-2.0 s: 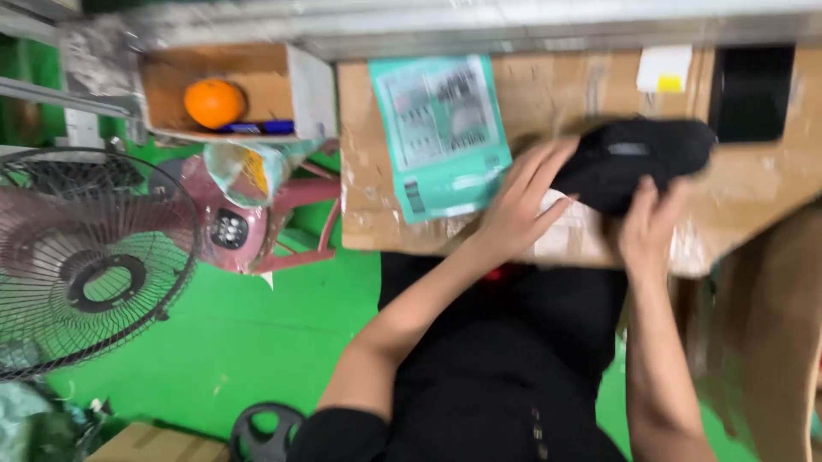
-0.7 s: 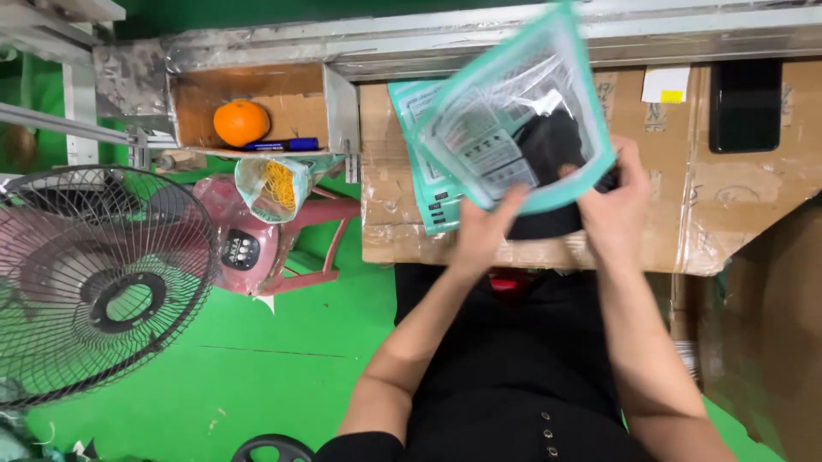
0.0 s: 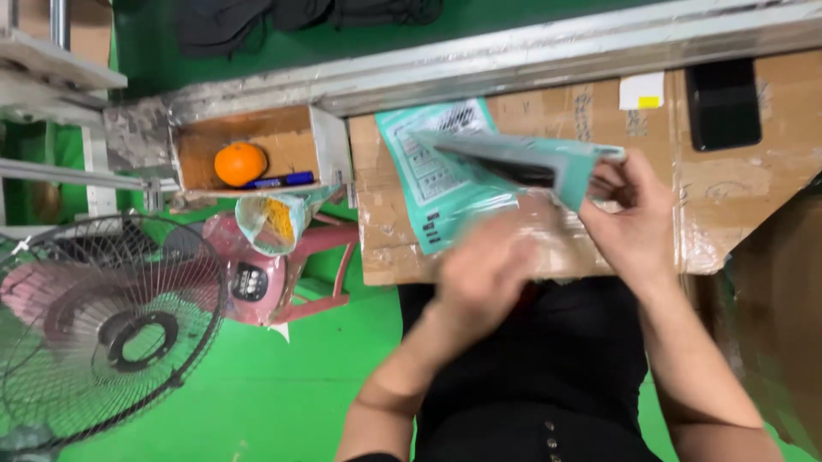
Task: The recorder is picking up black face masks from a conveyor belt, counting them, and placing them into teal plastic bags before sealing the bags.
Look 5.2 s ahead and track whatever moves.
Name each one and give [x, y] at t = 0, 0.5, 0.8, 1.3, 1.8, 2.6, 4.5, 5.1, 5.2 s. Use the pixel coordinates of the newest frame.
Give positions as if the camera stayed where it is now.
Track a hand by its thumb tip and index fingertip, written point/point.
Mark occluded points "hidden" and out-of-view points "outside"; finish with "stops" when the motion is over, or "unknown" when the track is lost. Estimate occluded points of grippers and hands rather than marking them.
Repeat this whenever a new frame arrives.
stack of black face masks: [514, 168] [541, 219] [526, 243] [519, 247] hidden hidden hidden hidden hidden
teal plastic bag: [527, 162] [557, 199] [543, 215] [541, 220] [529, 197] [553, 206] hidden hidden hidden
stack of teal plastic bags: [443, 177] [443, 177] [443, 177] [443, 177] [443, 177] [443, 177] [405, 160] [353, 240] [429, 199]
stack of teal plastic bags: hidden hidden hidden hidden hidden hidden [580, 248] [486, 192] [523, 179]
left hand: [539, 247]/[541, 220] [480, 197]/[479, 185] [495, 201]/[491, 193] [514, 211]/[511, 202] [524, 195]/[519, 185] [529, 197]/[525, 188] [371, 156]/[373, 155] [323, 281]/[307, 239] [382, 240]/[369, 203]
right hand: [559, 187]/[574, 169] [625, 163]/[631, 156] [602, 177]/[611, 177] [567, 201]/[568, 187] [543, 200]/[546, 183] [575, 208]/[580, 195] [653, 247]/[617, 204] [500, 154]/[477, 134] [550, 149]/[539, 132]

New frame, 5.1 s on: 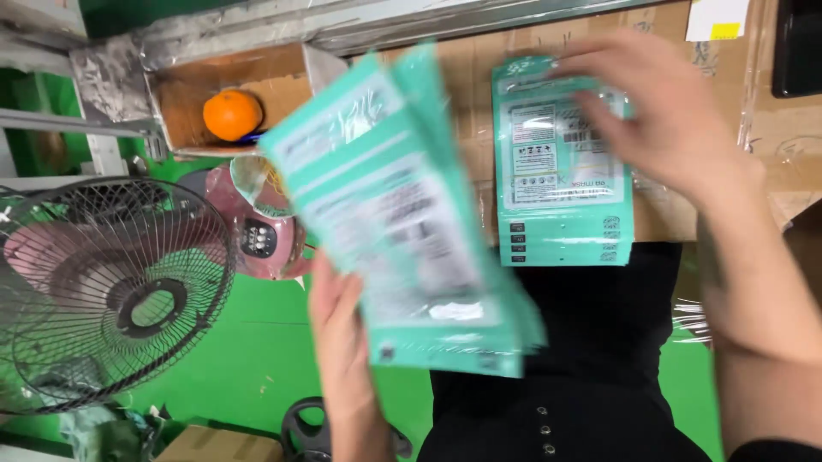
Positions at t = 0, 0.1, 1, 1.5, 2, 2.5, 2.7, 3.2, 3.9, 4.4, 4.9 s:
stack of teal plastic bags: [401, 225] [484, 169] [569, 93] [490, 96] [487, 110] stops
stack of teal plastic bags: [563, 164] [609, 145] [564, 207] hidden hidden hidden hidden hidden hidden hidden hidden
stack of black face masks: hidden hidden hidden hidden hidden outside outside outside [746, 115] [742, 109] [718, 109]
left hand: [369, 269]/[344, 221] [429, 217]/[408, 172] [501, 147]/[473, 108] [435, 129]/[403, 92] [402, 127]/[383, 92] outside outside outside [696, 171]/[698, 53] [683, 145]/[699, 54] [691, 153]/[675, 48]
right hand: [583, 115]/[555, 91] [650, 104]/[638, 84] [640, 169]/[646, 124] [546, 111]/[554, 69] [591, 174]/[599, 117] [686, 252]/[690, 226] [662, 230]/[655, 207] [671, 196]/[662, 175] [724, 142]/[817, 40] [711, 154]/outside [692, 144]/outside

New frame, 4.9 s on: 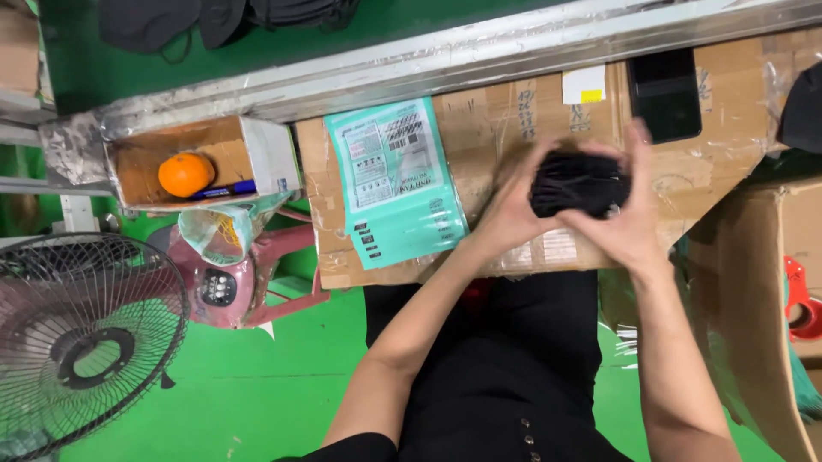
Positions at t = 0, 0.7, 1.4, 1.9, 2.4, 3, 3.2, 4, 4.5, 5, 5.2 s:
stack of black face masks: [581, 184] [632, 166] [494, 185] [457, 230] [470, 201] [476, 112] [475, 182] [464, 279] [429, 292] [421, 287] [417, 285]
teal plastic bag: [390, 169] [390, 169] [363, 164] [374, 187] [394, 156] [448, 122] [464, 191] [431, 286] [401, 300] [412, 320] [405, 286]
left hand: [568, 219]/[540, 133] [568, 199]/[552, 133] [387, 200]/[391, 188] [401, 203]/[396, 196] [420, 223]/[403, 203] [497, 265]/[506, 240] [444, 290]/[441, 259] [382, 262]/[377, 253] [391, 267]/[385, 267] [436, 287]/[425, 281] [371, 253]/[368, 248]
right hand: [563, 211]/[639, 123] [626, 184]/[645, 153] [517, 178]/[523, 152] [461, 217]/[470, 205] [468, 194]/[491, 167] [506, 197]/[512, 183] [525, 214]/[544, 183] [548, 198]/[549, 205] [482, 248]/[489, 241] [469, 284]/[463, 268] [512, 257]/[510, 242]

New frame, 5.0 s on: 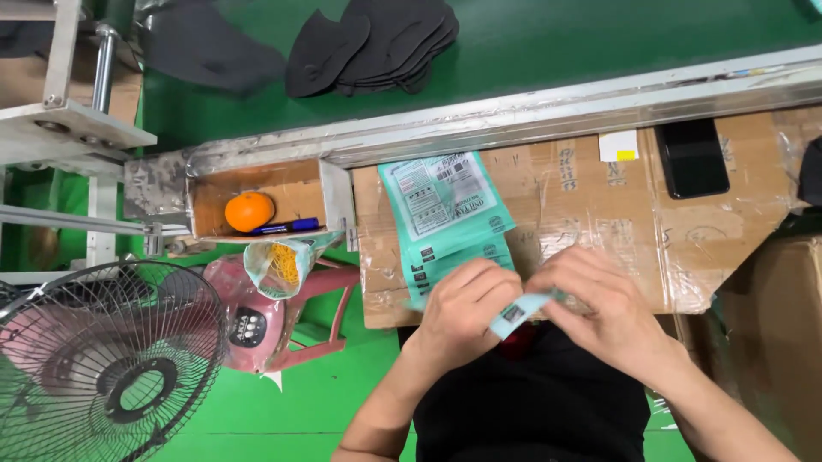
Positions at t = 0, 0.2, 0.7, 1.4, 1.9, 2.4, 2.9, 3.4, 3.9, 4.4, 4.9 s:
stack of teal plastic bags: [447, 221] [447, 221] [440, 229] [432, 213] [433, 221] stops
stack of black face masks: [492, 305] [489, 303] hidden hidden hidden [690, 11] [690, 11] [690, 11] [690, 11] [690, 11] hidden
teal plastic bag: [529, 312] [513, 284] [618, 66] [655, 49] [685, 35] [685, 35] [685, 35] [685, 35] [685, 35] [685, 35] hidden
stack of black face masks: hidden hidden hidden [385, 39] [392, 43] [396, 49] [625, 237] [619, 224] [619, 246] [616, 245] [660, 231]
left hand: [519, 299]/[513, 291] [459, 264]/[457, 259] [393, 230]/[369, 205] [408, 219]/[370, 186] [351, 49]/[346, 9] [388, 67]/[400, 39] [598, 268]/[576, 184] [587, 254]/[574, 202] [600, 277]/[577, 206] [594, 280]/[575, 208] [559, 254]/[565, 220]
right hand: [543, 301]/[541, 284] [579, 279]/[576, 264] [649, 170]/[625, 162] [495, 192]/[493, 173] [516, 194]/[495, 186] [532, 194]/[518, 183] [616, 248]/[623, 207] [607, 258]/[646, 189] [600, 264]/[653, 193] [590, 262]/[622, 213] [658, 240]/[668, 223]

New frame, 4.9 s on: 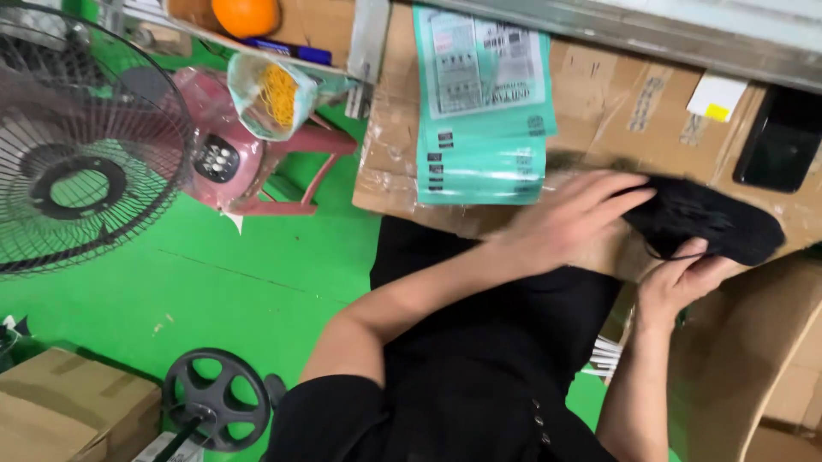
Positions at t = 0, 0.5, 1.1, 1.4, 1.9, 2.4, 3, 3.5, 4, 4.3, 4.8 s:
stack of black face masks: [704, 222] [588, 163] [549, 212] [583, 199] [539, 164] [575, 198] [549, 281] [495, 315] [500, 281] [503, 261] [507, 229]
teal plastic bag: [484, 80] [462, 101] [510, 128] [577, 88] [497, 95] [615, 191] [573, 294] [508, 344] [550, 302] [592, 297] [572, 207]
left hand: [601, 217]/[635, 181] [468, 131]/[478, 124] [518, 174]/[516, 168] [523, 184]/[497, 154] [525, 179]/[521, 167] [600, 300]/[615, 274] [494, 267]/[493, 250] [473, 301]/[472, 299] [533, 300]/[527, 288] [570, 301]/[570, 286] [504, 168]/[510, 168]
right hand: [695, 230]/[713, 216] [630, 168]/[642, 147] [567, 196]/[584, 191] [611, 177]/[625, 182] [572, 202]/[577, 178] [634, 234]/[666, 207] [657, 263]/[668, 252] [581, 292]/[586, 295] [588, 304]/[596, 281] [598, 308]/[605, 286] [670, 258]/[710, 211]

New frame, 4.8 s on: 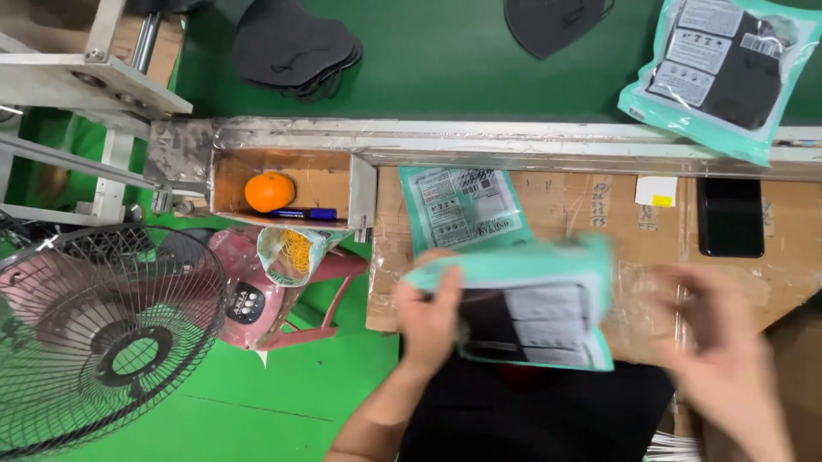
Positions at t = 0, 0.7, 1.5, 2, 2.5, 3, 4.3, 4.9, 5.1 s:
stack of teal plastic bags: [462, 216] [458, 241] [445, 246] stops
stack of black face masks: hidden hidden hidden [464, 68] [624, 284] [630, 294] [518, 281] [537, 288] [549, 269]
teal plastic bag: hidden hidden [452, 227] [452, 227] [452, 227] [452, 227] [454, 224] [506, 223] [510, 231]
left hand: [475, 276]/[480, 275] [429, 227]/[397, 196] unknown
right hand: [635, 334]/[657, 289] [503, 249]/[519, 219] [544, 240]/[527, 226] [546, 257]/[537, 243] [617, 296]/[676, 253] [606, 308]/[675, 245] [534, 269]/[536, 249] [548, 272]/[570, 249] [566, 260]/[601, 243]

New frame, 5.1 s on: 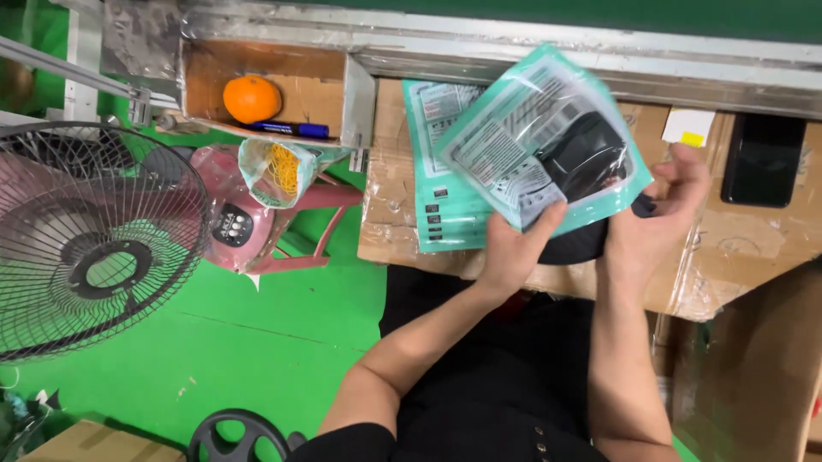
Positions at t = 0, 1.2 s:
stack of black face masks: [584, 186] [586, 249]
teal plastic bag: [542, 141] [616, 232]
right hand: [607, 175]/[653, 156] [711, 201]/[711, 205]

